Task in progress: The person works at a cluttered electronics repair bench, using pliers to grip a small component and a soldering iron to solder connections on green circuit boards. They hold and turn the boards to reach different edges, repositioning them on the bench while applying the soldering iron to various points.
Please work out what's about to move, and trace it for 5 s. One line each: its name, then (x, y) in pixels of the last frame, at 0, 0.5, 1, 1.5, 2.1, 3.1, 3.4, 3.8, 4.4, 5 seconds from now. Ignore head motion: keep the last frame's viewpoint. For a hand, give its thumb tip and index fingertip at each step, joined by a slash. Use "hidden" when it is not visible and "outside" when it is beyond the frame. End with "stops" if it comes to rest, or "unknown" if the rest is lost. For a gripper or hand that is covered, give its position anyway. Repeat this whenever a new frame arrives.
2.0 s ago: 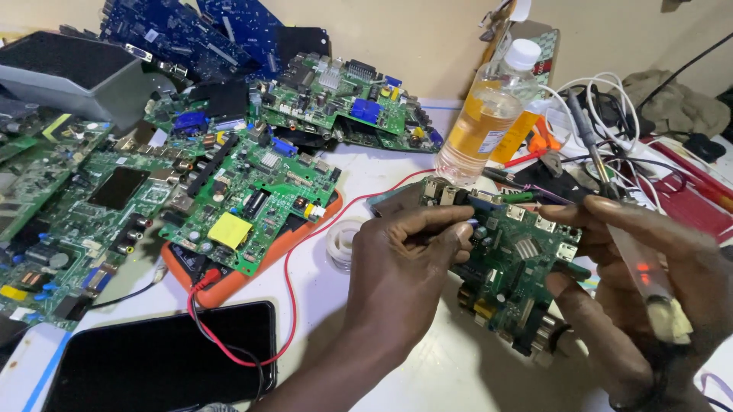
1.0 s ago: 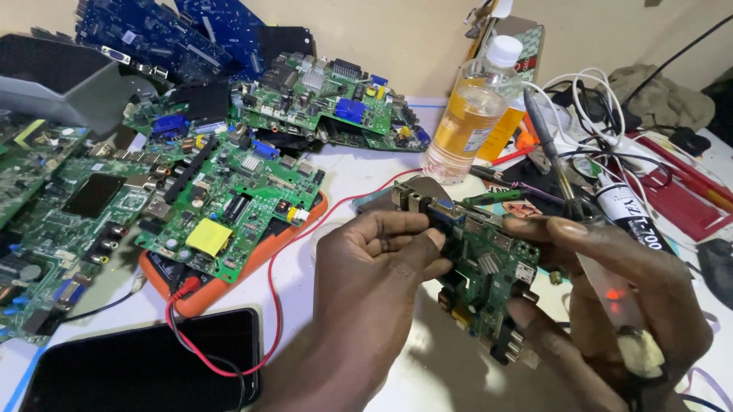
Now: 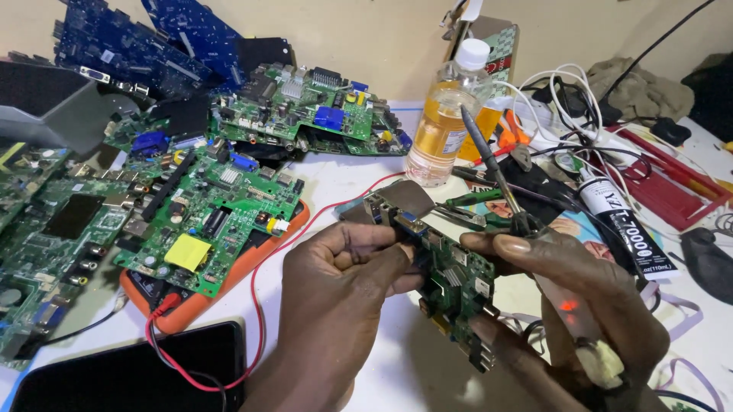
green circuit board with ports: (444, 275) (417, 280) (416, 274) (384, 270) (415, 268) (442, 281) (446, 277) (449, 276) stops
soldering iron: (545, 269) (563, 270) (528, 284) (500, 298) (507, 291) (530, 269) (527, 266) stops
left hand: (408, 250)/(402, 239) (393, 254)/(386, 242) (417, 242)/(406, 227) (369, 260)/(363, 246) (418, 245)/(405, 230) (406, 260)/(394, 248) (405, 257)/(396, 245) (408, 254)/(403, 251) (408, 252)/(406, 244) (411, 252)/(406, 243)
right hand: (494, 328)/(525, 240) (603, 271)/(550, 252) (565, 265)/(522, 261) (550, 272)/(511, 266) (549, 270)/(506, 264) (557, 255)/(518, 245) (559, 257)/(512, 244) stops

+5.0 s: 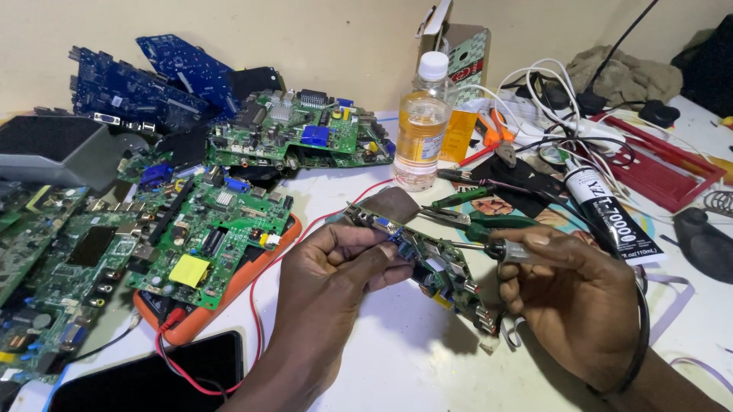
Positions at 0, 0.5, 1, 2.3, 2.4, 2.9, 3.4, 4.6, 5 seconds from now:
green circuit board with ports: (426, 263) (419, 264) (418, 263) (419, 265) (418, 265) (394, 279) stops
soldering iron: (506, 251) (501, 252) (499, 252) (501, 251) (500, 251) (481, 265) stops
left hand: (389, 247)/(385, 240) (386, 248)/(379, 241) (383, 247)/(381, 242) (388, 254)/(382, 248) (388, 253)/(382, 249) (367, 268)/(353, 249) (352, 275)/(348, 251) (365, 271)/(349, 250) (361, 259)/(350, 247)
right hand: (537, 241)/(496, 235) (533, 239)/(491, 232) (530, 241)/(491, 234) (533, 240)/(487, 231) (532, 242)/(487, 231) (506, 257)/(477, 254) (505, 257)/(477, 255) (511, 253)/(485, 252) (514, 259)/(490, 257)

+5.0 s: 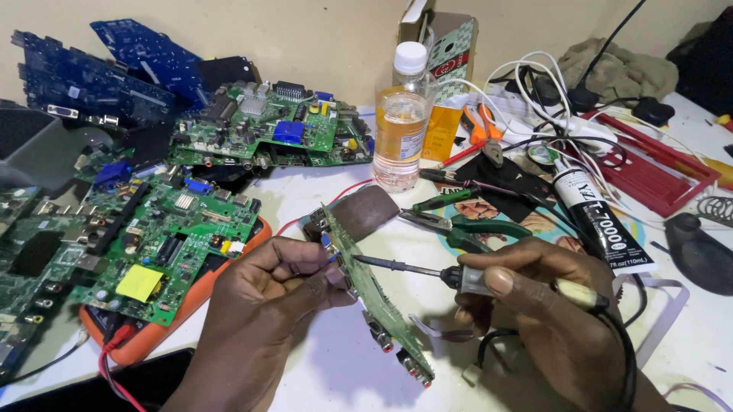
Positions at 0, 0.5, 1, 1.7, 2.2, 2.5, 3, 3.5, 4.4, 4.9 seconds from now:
green circuit board with ports: (369, 295) (378, 290) (378, 285) (379, 282) (381, 288) (384, 289) (376, 292) (406, 310) (423, 304) (426, 299)
soldering iron: (465, 279) (480, 265) (475, 263) (470, 261) (474, 259) (477, 260) (472, 262) (472, 264) (537, 253) (533, 274)
left hand: (332, 271)/(320, 257) (350, 270)/(339, 259) (344, 270)/(337, 262) (348, 264)/(334, 257) (349, 265)/(333, 256) (347, 267)/(335, 257) (347, 273)/(333, 260) (376, 277)/(363, 265) (405, 311)/(352, 263) (397, 300)/(388, 299)
right hand: (496, 275)/(471, 271) (511, 257)/(477, 246) (505, 255)/(473, 246) (502, 254)/(473, 243) (505, 250)/(476, 247) (509, 254)/(487, 247) (500, 257)/(473, 249) (426, 342)/(430, 225) (489, 267)/(514, 216) (474, 275)/(483, 245)

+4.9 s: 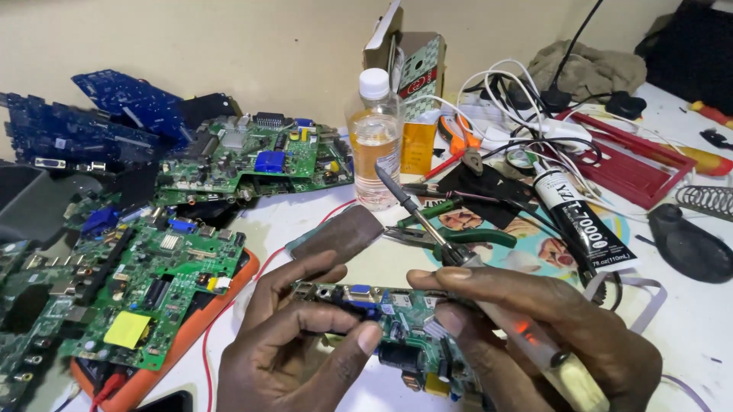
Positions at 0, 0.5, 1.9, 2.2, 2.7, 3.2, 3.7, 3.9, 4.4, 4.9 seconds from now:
green circuit board with ports: (395, 326) (400, 327) (374, 329) (368, 332) (362, 328) (338, 340) (356, 344) stops
soldering iron: (490, 295) (494, 297) (514, 288) (511, 286) (480, 285) (524, 285) (506, 304) (511, 302) (509, 301) (498, 303)
left hand: (372, 327)/(364, 327) (373, 329)/(363, 334) (357, 346)/(310, 298) (345, 360)/(303, 297) (350, 347)/(301, 302) (323, 403)/(336, 388) (340, 403)/(355, 382) outside/(354, 377) (325, 409)/(354, 379) (330, 406)/(354, 378)
right hand: (435, 300)/(440, 270) (449, 309)/(442, 273) (477, 318)/(503, 266) (475, 319)/(494, 270) (480, 340)/(467, 263) (576, 223)/(520, 272) (537, 240)/(525, 261) (544, 239)/(523, 262) (536, 241)/(521, 259) (515, 241)/(505, 263)

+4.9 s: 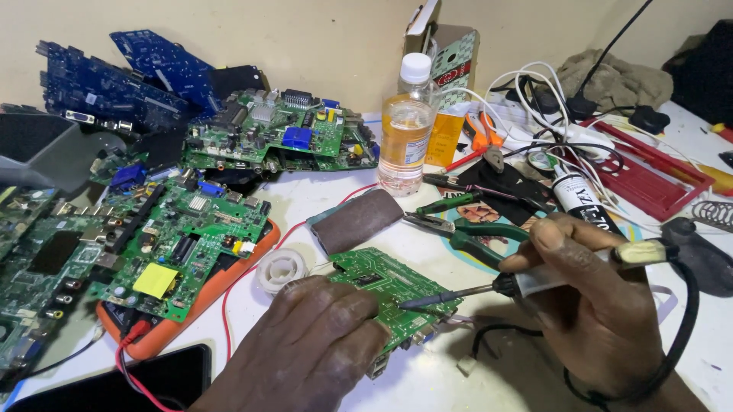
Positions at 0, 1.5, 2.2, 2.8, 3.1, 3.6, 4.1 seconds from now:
green circuit board with ports: (386, 299) (383, 298) (379, 298) (377, 291) (377, 291) (376, 291) (369, 272)
soldering iron: (519, 283) (517, 284) (521, 283) (510, 279) (513, 277) (519, 280) (529, 220)
left hand: (364, 353)/(386, 331) (359, 347)/(384, 333) (362, 346)/(385, 329) (365, 335)/(386, 323) (363, 336)/(386, 323) (361, 334)/(384, 322) (337, 288)/(322, 264)
right hand: (543, 226)/(529, 246) (540, 233)/(535, 256) (533, 256)/(527, 241) (518, 271)/(520, 224) (534, 226)/(524, 250) (546, 226)/(528, 247) (557, 210)/(520, 207)

